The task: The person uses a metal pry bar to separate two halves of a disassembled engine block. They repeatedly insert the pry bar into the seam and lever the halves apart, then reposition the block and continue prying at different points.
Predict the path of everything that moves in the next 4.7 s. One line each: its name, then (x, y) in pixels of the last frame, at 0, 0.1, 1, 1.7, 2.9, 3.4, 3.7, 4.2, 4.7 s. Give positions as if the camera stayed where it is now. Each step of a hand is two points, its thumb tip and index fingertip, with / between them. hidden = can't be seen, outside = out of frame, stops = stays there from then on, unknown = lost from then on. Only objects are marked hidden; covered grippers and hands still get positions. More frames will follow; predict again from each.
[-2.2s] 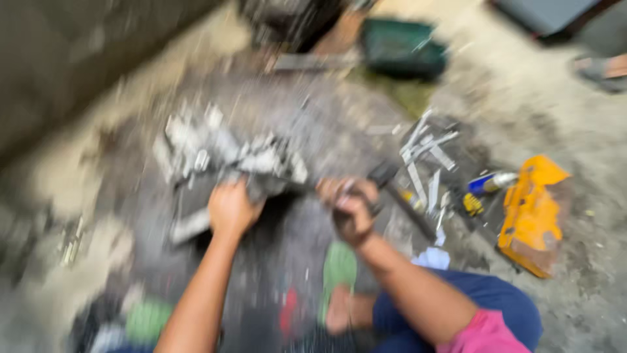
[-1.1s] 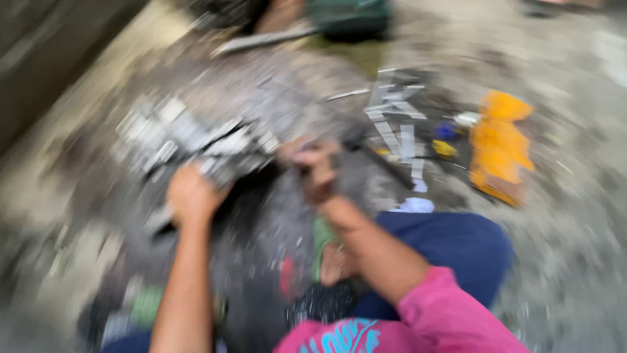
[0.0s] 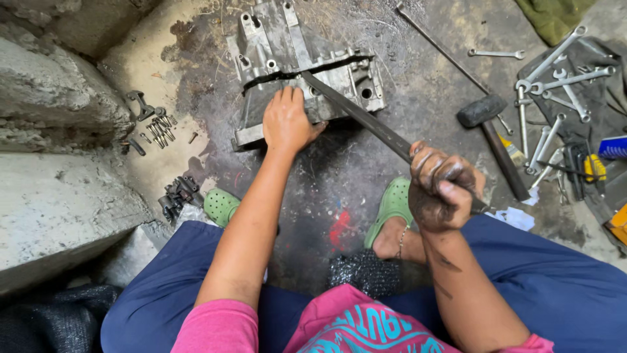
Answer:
long dark metal pry bar: (377, 127) (379, 127) (403, 115) (401, 127) (369, 154) (413, 56) (394, 58) (395, 59) (403, 80)
left hand: (322, 122)/(301, 98) (321, 122)/(300, 98) (321, 123)/(300, 99) (323, 120)/(300, 92) (321, 109)/(296, 79) (321, 116)/(297, 89) (319, 116)/(296, 86) (320, 117)/(298, 90) (322, 116)/(301, 89)
right hand: (447, 180)/(446, 182) (451, 181)/(451, 182) (472, 173)/(471, 175) (454, 173)/(452, 174) (410, 185)/(413, 195) (473, 19)/(469, 43) (441, 18)/(433, 31) (445, 44)/(439, 48) (436, 95)/(432, 110)

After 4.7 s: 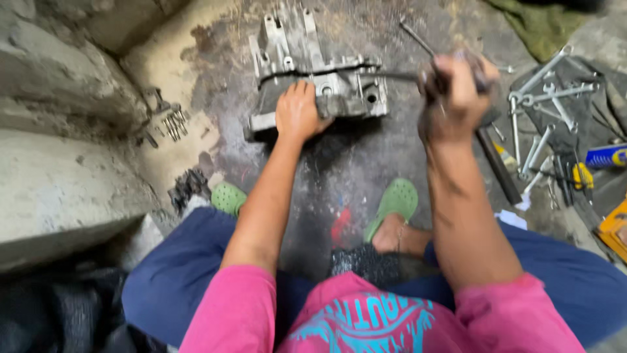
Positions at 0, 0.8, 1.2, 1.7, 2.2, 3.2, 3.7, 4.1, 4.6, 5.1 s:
grey metal engine block: (313, 78) (305, 77) (300, 78) (293, 82) (307, 85) (312, 98) (307, 96) stops
long dark metal pry bar: (407, 76) (397, 46) (345, 34) (292, 59) (291, 114) (258, 145) (422, 42) (393, 79) (386, 75) (300, 112)
left hand: (330, 116)/(313, 90) (269, 72)/(256, 63) (269, 75)/(259, 73) (275, 80)/(260, 78) (291, 97)/(253, 106) (286, 100)/(274, 101) (281, 103)/(269, 101) (271, 109)/(264, 107) (272, 109)/(266, 107) (272, 105)/(263, 102)
right hand: (434, 90)/(432, 103) outside/(507, 19) outside (295, 87)/(298, 73) (247, 163)/(261, 158) (186, 206)/(197, 198) (528, 18)/(498, 42) (495, 61)/(481, 79) (472, 72)/(461, 80) (240, 173)/(253, 165)

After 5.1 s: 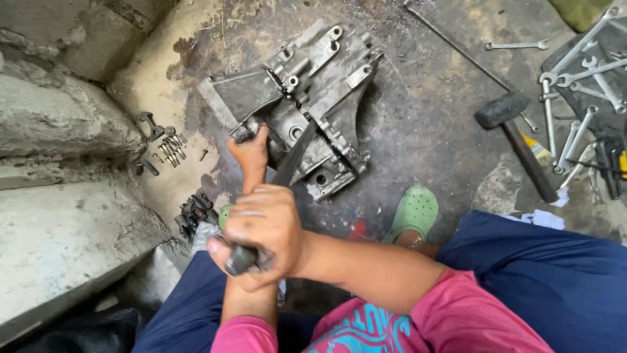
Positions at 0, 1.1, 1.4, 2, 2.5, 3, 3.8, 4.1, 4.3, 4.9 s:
long dark metal pry bar: (287, 169) (263, 182) (247, 186) (238, 188) (238, 189) (234, 193) (364, 110) (361, 128) (367, 120) (250, 182)
left hand: (264, 122)/(254, 120) (263, 118)/(239, 120) (268, 118)/(246, 118) (274, 118)/(257, 118) (274, 117)/(262, 117) (277, 117)/(265, 117) (291, 114)/(277, 111) (287, 115)/(273, 112) (283, 115)/(269, 111) (274, 111)/(262, 111)
right hand: (224, 258)/(238, 246) (162, 277)/(169, 258) (149, 270)/(160, 259) (158, 260)/(179, 249) (160, 259)/(179, 247) (160, 265)/(177, 253) (486, 129)/(496, 146) (544, 124)/(510, 139) (540, 116)/(510, 139) (244, 249)/(246, 229)

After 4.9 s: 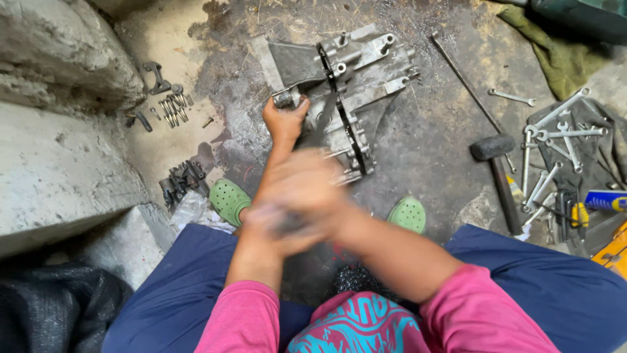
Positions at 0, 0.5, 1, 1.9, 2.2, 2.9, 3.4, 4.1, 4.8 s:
grey metal engine block: (335, 96) (335, 96) (347, 99) (323, 100) (337, 91) (306, 101) (313, 103) (301, 108) (291, 114)
long dark metal pry bar: (313, 142) (271, 144) (428, 71) (416, 84) (352, 112) (417, 85) (394, 75) (380, 77) (369, 77)
left hand: (308, 93)/(295, 90) (307, 91)/(297, 91) (331, 96)/(318, 91) (306, 101)/(294, 100) (306, 94)/(292, 92) (284, 99)/(275, 95) (284, 100)/(273, 98) (269, 102)/(246, 95) (263, 108)/(246, 103)
right hand: (290, 207)/(296, 188) (185, 220)/(187, 199) (472, 47)/(486, 35) (330, 124)/(338, 95) (284, 182)/(284, 154) (434, 51)/(440, 49) (432, 47)/(415, 45) (411, 46)/(398, 50) (439, 36)/(431, 64)

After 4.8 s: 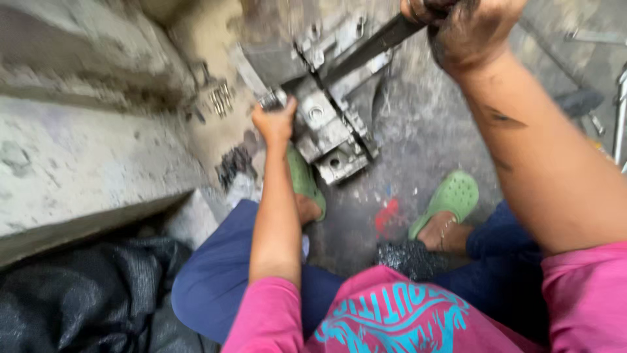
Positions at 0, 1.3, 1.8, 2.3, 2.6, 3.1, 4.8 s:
long dark metal pry bar: (380, 42) (298, 152) (362, 93) (315, 128) (328, 114) (338, 143) (378, 90)
left hand: (293, 91)/(277, 88) (285, 107)/(270, 105) (289, 99)/(276, 95) (287, 91)/(269, 86) (284, 93)/(264, 91) (282, 97)/(265, 94) (289, 92)/(261, 97)
right hand: outside/(451, 14) (350, 194)/(360, 182) (470, 40)/(447, 83) (473, 40)/(445, 68) (411, 95)/(403, 108) (440, 136)/(440, 153) (443, 40)/(445, 39)

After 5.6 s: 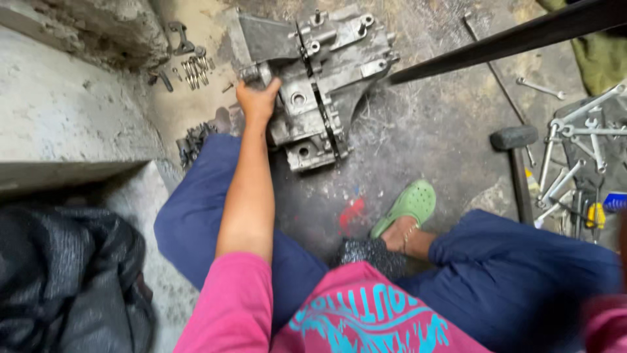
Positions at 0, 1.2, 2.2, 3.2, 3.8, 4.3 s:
long dark metal pry bar: (514, 39) (486, 85) stops
left hand: (282, 73)/(266, 64) (283, 98)/(267, 100) (291, 106)/(283, 106) (292, 113)/(281, 112) (289, 111)/(280, 110) (287, 106)/(274, 107)
right hand: (547, 64)/(532, 73) (409, 60)/(417, 50) (368, 37)/(359, 24) (369, 40)/(363, 29) (364, 40)/(360, 29) (367, 52)/(363, 36)

